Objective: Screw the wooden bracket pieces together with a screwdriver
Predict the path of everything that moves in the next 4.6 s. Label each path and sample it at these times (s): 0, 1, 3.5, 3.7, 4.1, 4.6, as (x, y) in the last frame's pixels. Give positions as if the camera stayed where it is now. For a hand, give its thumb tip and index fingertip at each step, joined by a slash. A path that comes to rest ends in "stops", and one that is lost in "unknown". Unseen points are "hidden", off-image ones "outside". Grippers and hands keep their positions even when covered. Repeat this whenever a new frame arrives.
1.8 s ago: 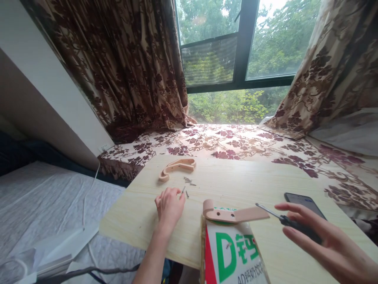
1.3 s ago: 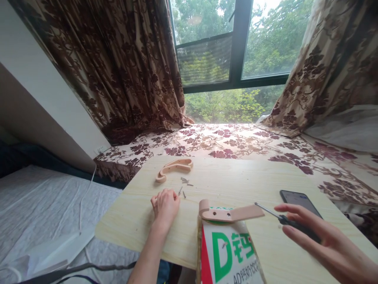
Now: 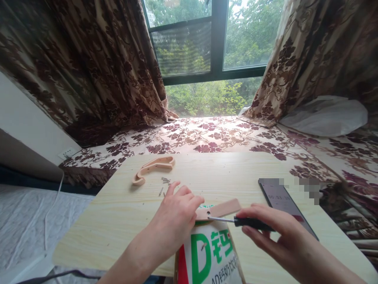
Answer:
black-handled screwdriver: (240, 222) (213, 209) hidden hidden (209, 207) (207, 207)
curved wooden bracket: (209, 213) (205, 215) hidden hidden (195, 207) (198, 214)
flattened white and green printed carton: (210, 249) (210, 249) hidden hidden (196, 230) (204, 248)
left hand: (189, 209)/(204, 208) (188, 215)/(196, 185) unknown
right hand: (244, 229)/(235, 221) (219, 215)/(211, 214) unknown

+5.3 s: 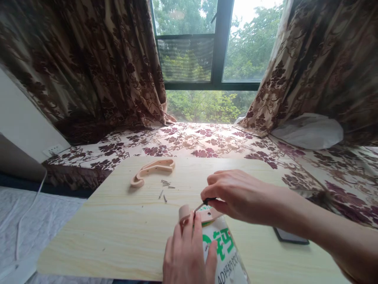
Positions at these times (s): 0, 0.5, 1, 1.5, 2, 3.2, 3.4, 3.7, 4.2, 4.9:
black-handled screwdriver: (206, 202) (197, 201) (200, 199) (197, 198) (201, 199) (195, 208) (195, 209) (198, 203) (196, 201) (198, 198)
flattened white and green printed carton: (216, 247) (214, 247) (215, 249) (215, 251) stops
right hand: (214, 202)/(218, 210) (205, 197)/(207, 205) (211, 197)/(204, 200) (207, 195)/(202, 199) (208, 199)/(204, 199) (198, 199)/(202, 206) (199, 198)/(197, 201) (203, 198)/(206, 202) (203, 194)/(202, 202) (204, 195)/(206, 201)

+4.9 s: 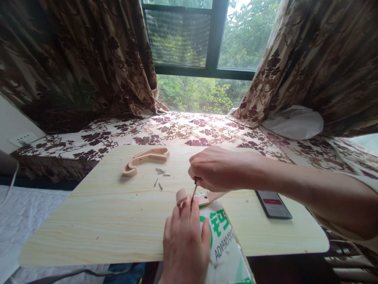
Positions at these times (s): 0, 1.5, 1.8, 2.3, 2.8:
right hand: (202, 179)/(204, 185) (203, 179)/(194, 189) (200, 183)/(196, 182) (197, 181)/(197, 181) (194, 182)/(195, 182)

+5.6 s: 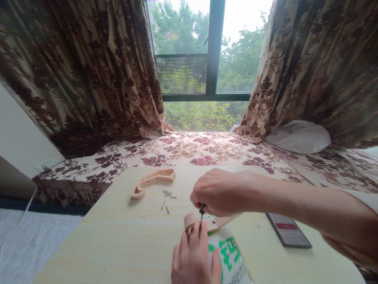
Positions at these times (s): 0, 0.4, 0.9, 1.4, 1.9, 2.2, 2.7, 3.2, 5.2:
right hand: (209, 205)/(203, 210) (212, 207)/(206, 209) (215, 202)/(210, 206) (212, 205)/(206, 205) (209, 200)/(204, 204) (201, 201)/(206, 206) (205, 204)/(211, 207) (203, 206)/(207, 213) unknown

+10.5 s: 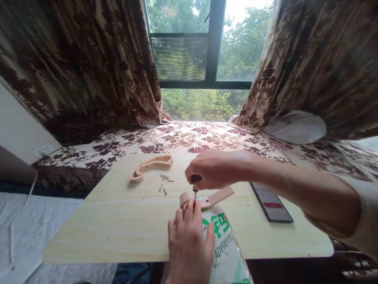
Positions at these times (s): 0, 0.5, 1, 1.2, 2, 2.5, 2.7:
black-handled screwdriver: (196, 186) (193, 172) (194, 173) (196, 172) (196, 175) stops
curved wooden bracket: (206, 203) (202, 190) stops
flattened white and green printed carton: (216, 237) (209, 212) (208, 209) (210, 210) (212, 212) stops
left hand: (203, 221)/(198, 202) (198, 208)/(195, 188) (194, 212)/(194, 189) (201, 208)/(196, 190) (204, 207)/(198, 189) stops
right hand: (198, 184)/(196, 187) (192, 167)/(190, 165) (192, 165)/(194, 167) (193, 166)/(199, 169) (194, 170)/(198, 171) (192, 169)/(197, 169) (192, 171)/(192, 170)

